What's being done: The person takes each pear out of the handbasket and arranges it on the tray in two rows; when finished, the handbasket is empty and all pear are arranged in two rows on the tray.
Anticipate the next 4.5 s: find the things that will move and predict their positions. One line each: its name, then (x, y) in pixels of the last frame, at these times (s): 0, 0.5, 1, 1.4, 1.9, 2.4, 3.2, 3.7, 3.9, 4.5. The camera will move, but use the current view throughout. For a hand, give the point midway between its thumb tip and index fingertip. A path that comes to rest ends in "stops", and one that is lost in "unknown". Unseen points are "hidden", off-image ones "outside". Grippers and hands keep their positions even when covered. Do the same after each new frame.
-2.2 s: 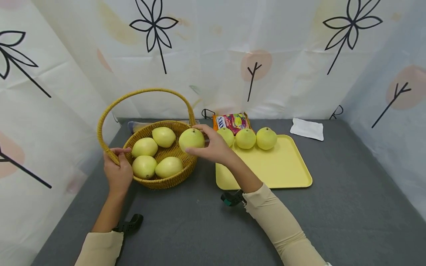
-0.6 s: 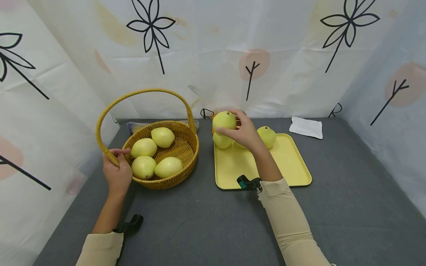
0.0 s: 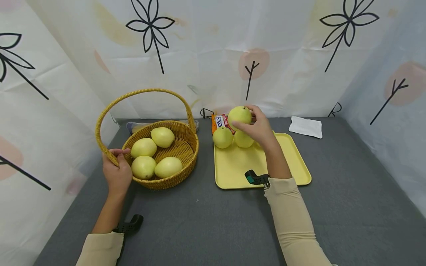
yellow-green pear: (240, 118) (257, 116) (272, 116) (282, 118) (288, 128) (287, 134) (287, 136) stops
right hand: (238, 113) (256, 110) (271, 110) (283, 111) (289, 121) (289, 128) (288, 130) (288, 128) (287, 126) (275, 117)

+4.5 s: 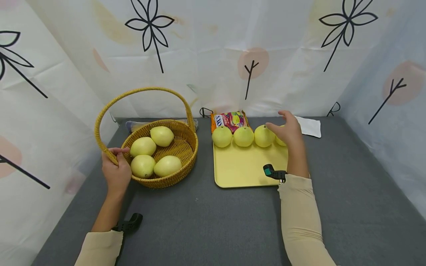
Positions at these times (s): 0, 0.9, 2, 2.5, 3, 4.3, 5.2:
right hand: (274, 116) (231, 119) (169, 155) (157, 167) (158, 171) (158, 166) (158, 161)

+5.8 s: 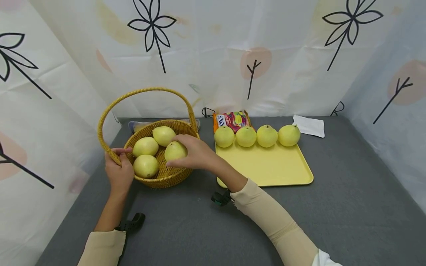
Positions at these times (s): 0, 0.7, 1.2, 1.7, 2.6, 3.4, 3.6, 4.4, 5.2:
yellow-green pear: (176, 153) (184, 152) (190, 151) (197, 149) (219, 148) (225, 153) stops
right hand: (167, 153) (176, 150) (182, 149) (190, 148) (213, 147) (219, 151) (220, 151) (222, 150) (184, 138)

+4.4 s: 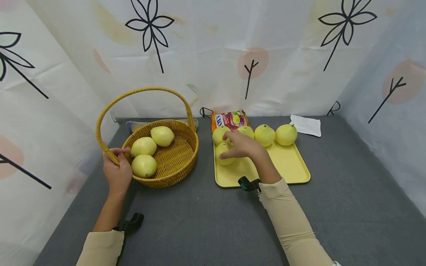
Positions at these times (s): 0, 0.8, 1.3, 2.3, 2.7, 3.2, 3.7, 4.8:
yellow-green pear: (162, 136) (162, 136) (162, 136) (162, 136) (163, 140) (163, 145) (162, 144) (171, 148)
right hand: (220, 149) (183, 138) (165, 141) (157, 139) (157, 138) (157, 146) (156, 144) (164, 148)

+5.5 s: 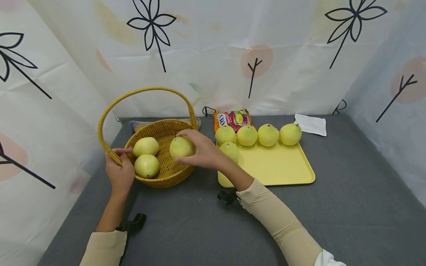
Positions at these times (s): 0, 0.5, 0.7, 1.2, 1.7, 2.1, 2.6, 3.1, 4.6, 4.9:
yellow-green pear: (182, 149) (188, 146) (192, 145) (202, 141) (213, 139) (221, 137) (233, 134) (245, 136) (248, 155) (250, 155)
right hand: (175, 148) (182, 145) (185, 144) (197, 139) (207, 136) (215, 137) (228, 132) (240, 133) (246, 151) (250, 153)

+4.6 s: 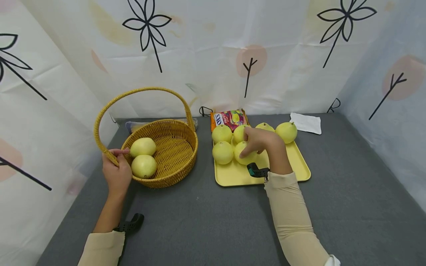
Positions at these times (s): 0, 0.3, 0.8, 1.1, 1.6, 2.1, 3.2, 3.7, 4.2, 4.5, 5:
right hand: (243, 149) (246, 151) (247, 147) (248, 147) (251, 144) (239, 134) (188, 141) (171, 153) (155, 163) (145, 169) (138, 172)

